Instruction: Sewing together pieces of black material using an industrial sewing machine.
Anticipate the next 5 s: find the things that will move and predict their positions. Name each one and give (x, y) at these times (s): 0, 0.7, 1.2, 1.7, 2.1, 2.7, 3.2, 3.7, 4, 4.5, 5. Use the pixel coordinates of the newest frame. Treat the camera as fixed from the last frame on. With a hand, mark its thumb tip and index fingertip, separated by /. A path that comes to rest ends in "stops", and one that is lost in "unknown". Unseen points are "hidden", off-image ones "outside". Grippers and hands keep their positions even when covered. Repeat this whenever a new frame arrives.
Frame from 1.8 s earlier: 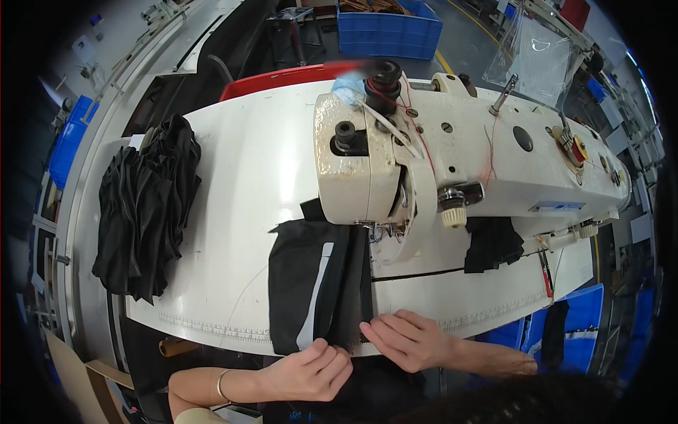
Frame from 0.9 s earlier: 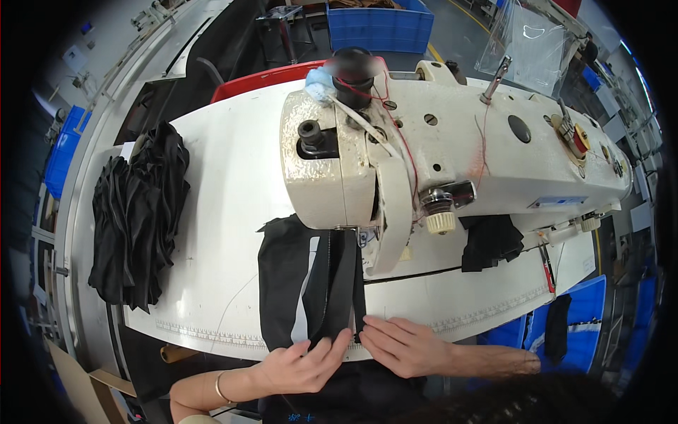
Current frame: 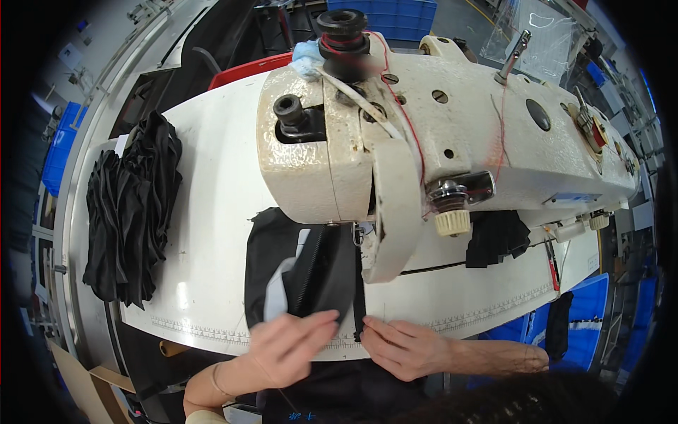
black fabric piece with grey stripe: (300, 270) (309, 278) (308, 275) (301, 276) (256, 202) hidden hidden (275, 243) (305, 274) (267, 200) (249, 217)
narrow black fabric strip: (359, 288) (361, 295) (363, 306) hidden hidden hidden hidden hidden (356, 287) (359, 282) (342, 285)
left hand: (308, 339)/(324, 324) (340, 346)/(354, 329) (339, 345)/(356, 329) (336, 324)/(351, 303) (330, 270)/(347, 259) (327, 284)/(341, 270) (332, 294)/(343, 268) (328, 299)/(344, 282) (317, 356)/(337, 345) (226, 173)/(231, 176) (339, 243)/(339, 230)
right hand: (386, 352)/(375, 338) (383, 353)/(375, 337) (386, 352)/(377, 337) (385, 337)/(377, 319) (374, 283)/(364, 274) (386, 289)/(385, 286) (382, 284)/(381, 280) (369, 313)/(363, 293) (372, 346)/(362, 334) (385, 339)/(379, 334) (362, 318)/(362, 309)

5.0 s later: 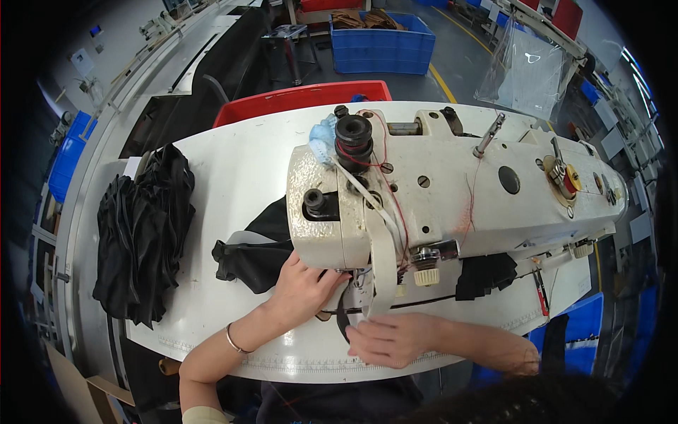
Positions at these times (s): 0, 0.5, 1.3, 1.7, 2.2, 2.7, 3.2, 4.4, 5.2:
black fabric piece with grey stripe: (260, 252) (262, 262) (260, 271) (253, 271) (255, 284) (265, 269) (311, 305) (312, 306) (304, 312)
narrow black fabric strip: (342, 316) (347, 331) (346, 334) (348, 334) (348, 338) (347, 327) (358, 317) (362, 318) hidden
left hand: (340, 278)/(341, 267) (334, 297)/(339, 285) (335, 292)/(348, 286) (327, 298)/(337, 282) (333, 309)/(344, 295) (335, 306)/(339, 292) (328, 378)/(339, 369) (342, 371)/(352, 356) (338, 354)/(351, 338)
right hand: (360, 345)/(360, 337) (363, 312)/(348, 295) (374, 319)/(359, 307) (380, 318)/(364, 306) (384, 325)/(371, 315) (373, 322)/(363, 309) (375, 364)/(365, 354) (382, 376)/(374, 363) (385, 363)/(374, 347)

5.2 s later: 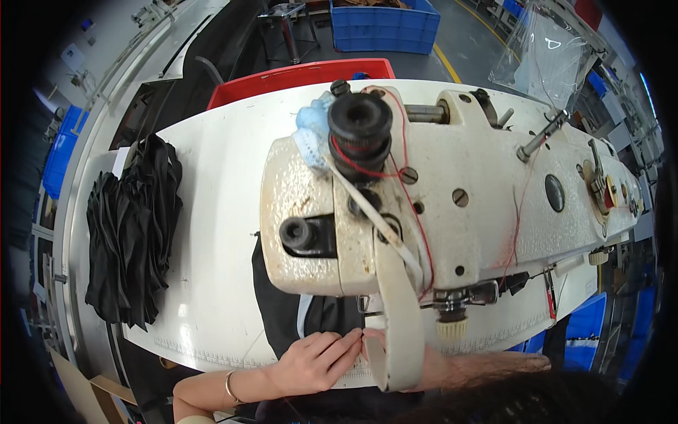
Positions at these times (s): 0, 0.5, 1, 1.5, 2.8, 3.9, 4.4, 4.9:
black fabric piece with grey stripe: (302, 313) (254, 230) hidden hidden (262, 236) (256, 227) (260, 199) (283, 196)
left hand: (338, 359)/(352, 342) (325, 299)/(337, 288) (330, 316)/(342, 302) (332, 315)/(346, 300) (327, 312)/(354, 291) (325, 316)/(346, 298) (330, 296)/(341, 278) (328, 281)/(344, 261)
right hand: (388, 365)/(376, 350) (381, 316)/(371, 304) (385, 315)/(376, 305) (384, 311)/(373, 298) (394, 294)/(386, 285) (384, 311)/(372, 302) (384, 303)/(375, 290) (388, 288)/(382, 277)

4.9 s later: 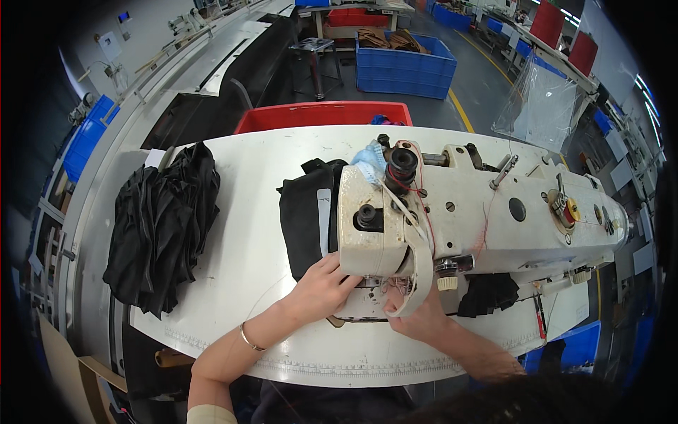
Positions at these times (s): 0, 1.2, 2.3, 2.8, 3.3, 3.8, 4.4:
black fabric piece with grey stripe: (311, 217) (561, 383) hidden hidden hidden hidden hidden
black fabric piece with white label: hidden hidden (118, 273) (135, 243) (194, 163) (288, 308) (247, 314)
left hand: (341, 294)/(358, 276) (378, 399)/(400, 384) (117, 317)/(110, 305) (121, 257)/(109, 236) (120, 243)/(128, 251) (338, 331)/(330, 311) (297, 264)/(302, 255)
right hand: (394, 303)/(389, 292) (533, 403)/(548, 389) (231, 355)/(207, 334) (140, 253)/(142, 254) (199, 228)/(205, 212) (276, 394)/(270, 370) (313, 336)/(300, 314)

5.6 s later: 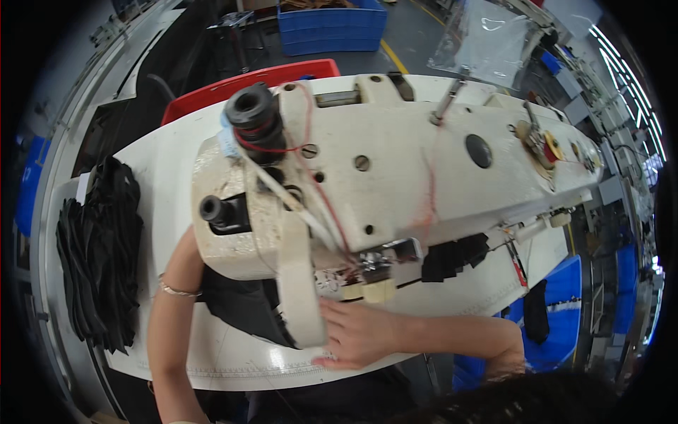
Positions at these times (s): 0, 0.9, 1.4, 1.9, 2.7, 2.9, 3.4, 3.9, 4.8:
black fabric piece with white label: (249, 302) (266, 278) (266, 278) (266, 278) (266, 278) (266, 278) (259, 274) (226, 249) (215, 254)
narrow black fabric strip: hidden hidden (377, 397) (345, 398) outside outside (353, 374) (337, 322) (337, 337)
left hand: (268, 193)/(269, 181) (300, 359)/(307, 357) (359, 387)/(369, 372) (342, 405)/(341, 387) (168, 402)/(173, 398) outside (330, 352)/(324, 327) (295, 288)/(293, 276) (298, 302)/(309, 284)
right hand: (325, 353)/(321, 325) (428, 187)/(427, 166) (379, 397)/(376, 381) (354, 398)/(357, 392) (535, 359)/(516, 368) outside (358, 390)/(350, 364) (351, 288)/(334, 270) (339, 311)/(324, 295)

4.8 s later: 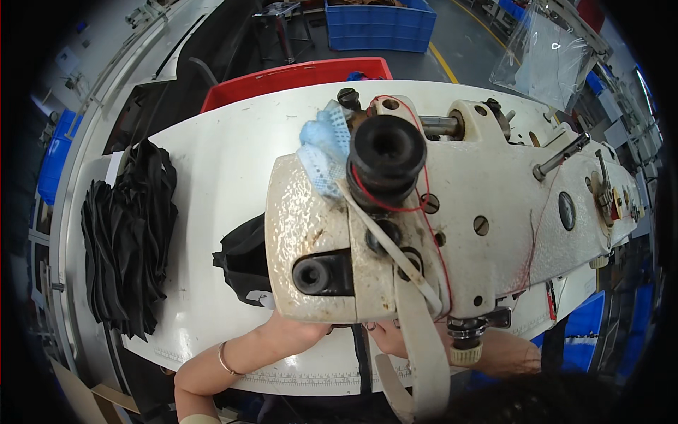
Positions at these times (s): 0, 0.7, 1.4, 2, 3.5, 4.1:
black fabric piece with white label: (244, 260) (243, 261) (256, 258) (245, 257) (253, 278) (250, 301)
left hand: (328, 318)/(342, 301) (324, 318)/(344, 305) (333, 310)/(345, 296) (331, 302)/(341, 289) (331, 322)/(346, 305) (334, 340)/(350, 319)
right hand: (367, 329)/(354, 312) (366, 335)/(350, 314) (370, 317)/(362, 308) (365, 298)/(346, 283) (377, 327)/(374, 321) (382, 346)/(376, 337)

